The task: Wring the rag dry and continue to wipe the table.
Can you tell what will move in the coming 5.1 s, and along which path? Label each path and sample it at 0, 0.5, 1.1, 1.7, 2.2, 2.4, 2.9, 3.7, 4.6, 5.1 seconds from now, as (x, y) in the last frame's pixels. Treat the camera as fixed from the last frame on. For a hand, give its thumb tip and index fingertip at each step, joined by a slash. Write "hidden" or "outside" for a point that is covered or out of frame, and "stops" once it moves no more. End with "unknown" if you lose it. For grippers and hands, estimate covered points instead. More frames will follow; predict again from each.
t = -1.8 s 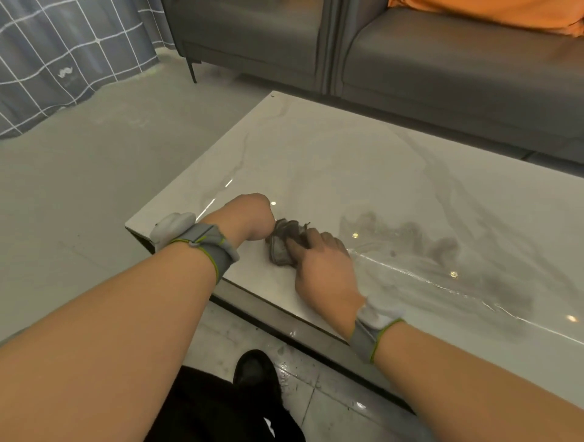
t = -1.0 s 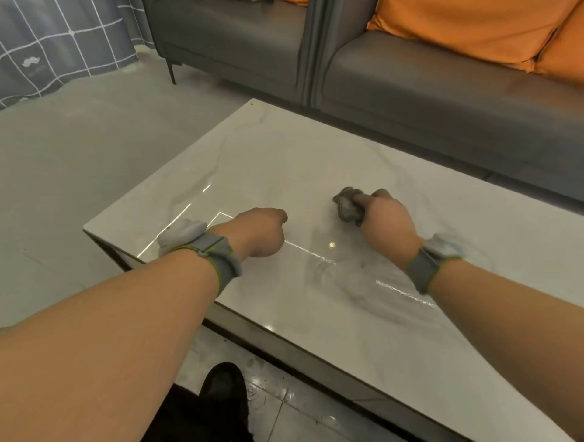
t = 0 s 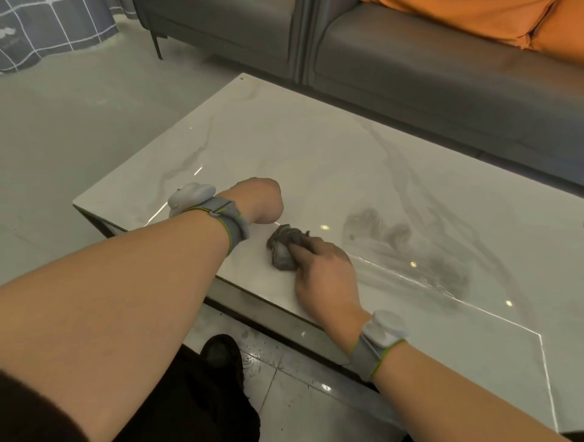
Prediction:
dirty gray rag: (287, 246) (289, 316) (373, 178) (341, 241) (340, 321) (408, 236) (429, 203) (375, 317) (443, 252) (404, 320)
left hand: (266, 200)/(267, 196) (291, 204)/(294, 199) (304, 201)/(308, 200) (312, 202)/(310, 204) (343, 205)/(348, 201) (341, 204)/(345, 201) (348, 203)/(348, 196) (374, 226)/(378, 219) (372, 218)/(373, 213) (374, 224)/(372, 217)
right hand: (306, 269)/(294, 249) (314, 328)/(294, 314) (380, 186)/(372, 179) (358, 263)/(344, 239) (373, 325)/(340, 314) (427, 252)/(406, 240) (438, 216)/(431, 206) (409, 331)/(375, 310) (446, 274)/(436, 260) (398, 365)/(406, 320)

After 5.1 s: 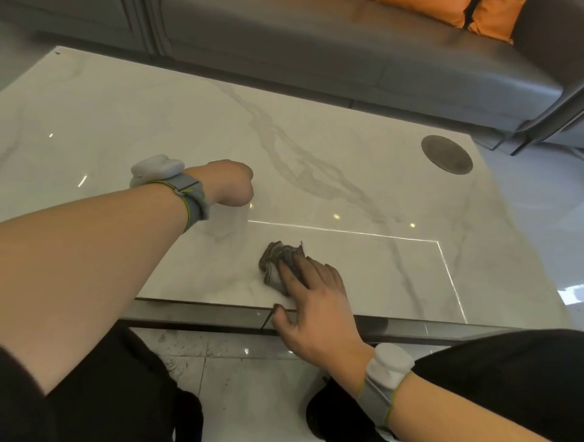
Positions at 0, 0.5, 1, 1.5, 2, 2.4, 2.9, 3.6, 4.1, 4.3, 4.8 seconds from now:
dirty gray rag: (280, 265) (266, 297) (327, 244) (378, 207) (311, 193) (279, 239) (203, 256) (20, 258) (165, 181) (216, 196) (133, 255)
left hand: (236, 184)/(238, 179) (233, 187)/(237, 182) (232, 184)/(238, 181) (241, 184)/(242, 179) (235, 179)/(245, 171) (209, 188)/(226, 175) outside outside (16, 238)/(21, 225) (18, 242)/(23, 227) (8, 243)/(16, 233)
right hand: (280, 307)/(283, 265) (300, 314)/(272, 287) (347, 256)/(344, 230) (383, 227)/(386, 214) (317, 213)/(310, 196) (283, 266)/(284, 240) (194, 293)/(211, 259) (53, 267)/(26, 258) (180, 197)/(171, 183) (230, 214)/(219, 194) (142, 288)/(137, 256)

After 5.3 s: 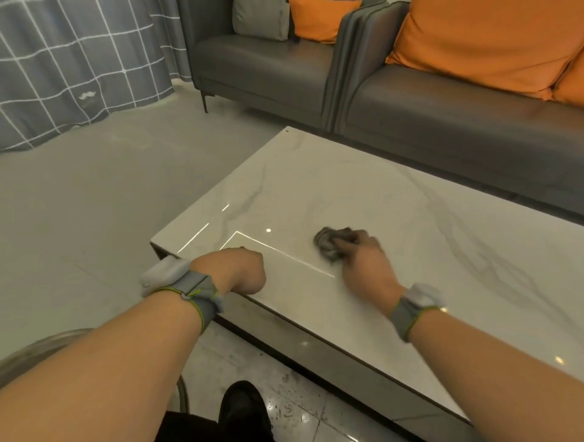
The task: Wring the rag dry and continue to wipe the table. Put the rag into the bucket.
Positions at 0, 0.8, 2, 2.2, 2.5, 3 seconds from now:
dirty gray rag: (332, 242) (285, 203) (154, 374) (143, 376) (108, 340) (115, 354)
left hand: (249, 268)/(250, 263) (245, 273)/(250, 260) (128, 373)/(130, 361) (111, 372)/(119, 367) (77, 351)/(83, 352) (84, 366)/(48, 374)
right hand: (343, 252)/(333, 242) (294, 215)/(282, 208) (168, 344)/(171, 347) (155, 346)/(162, 343) (132, 304)/(138, 295) (162, 328)/(169, 309)

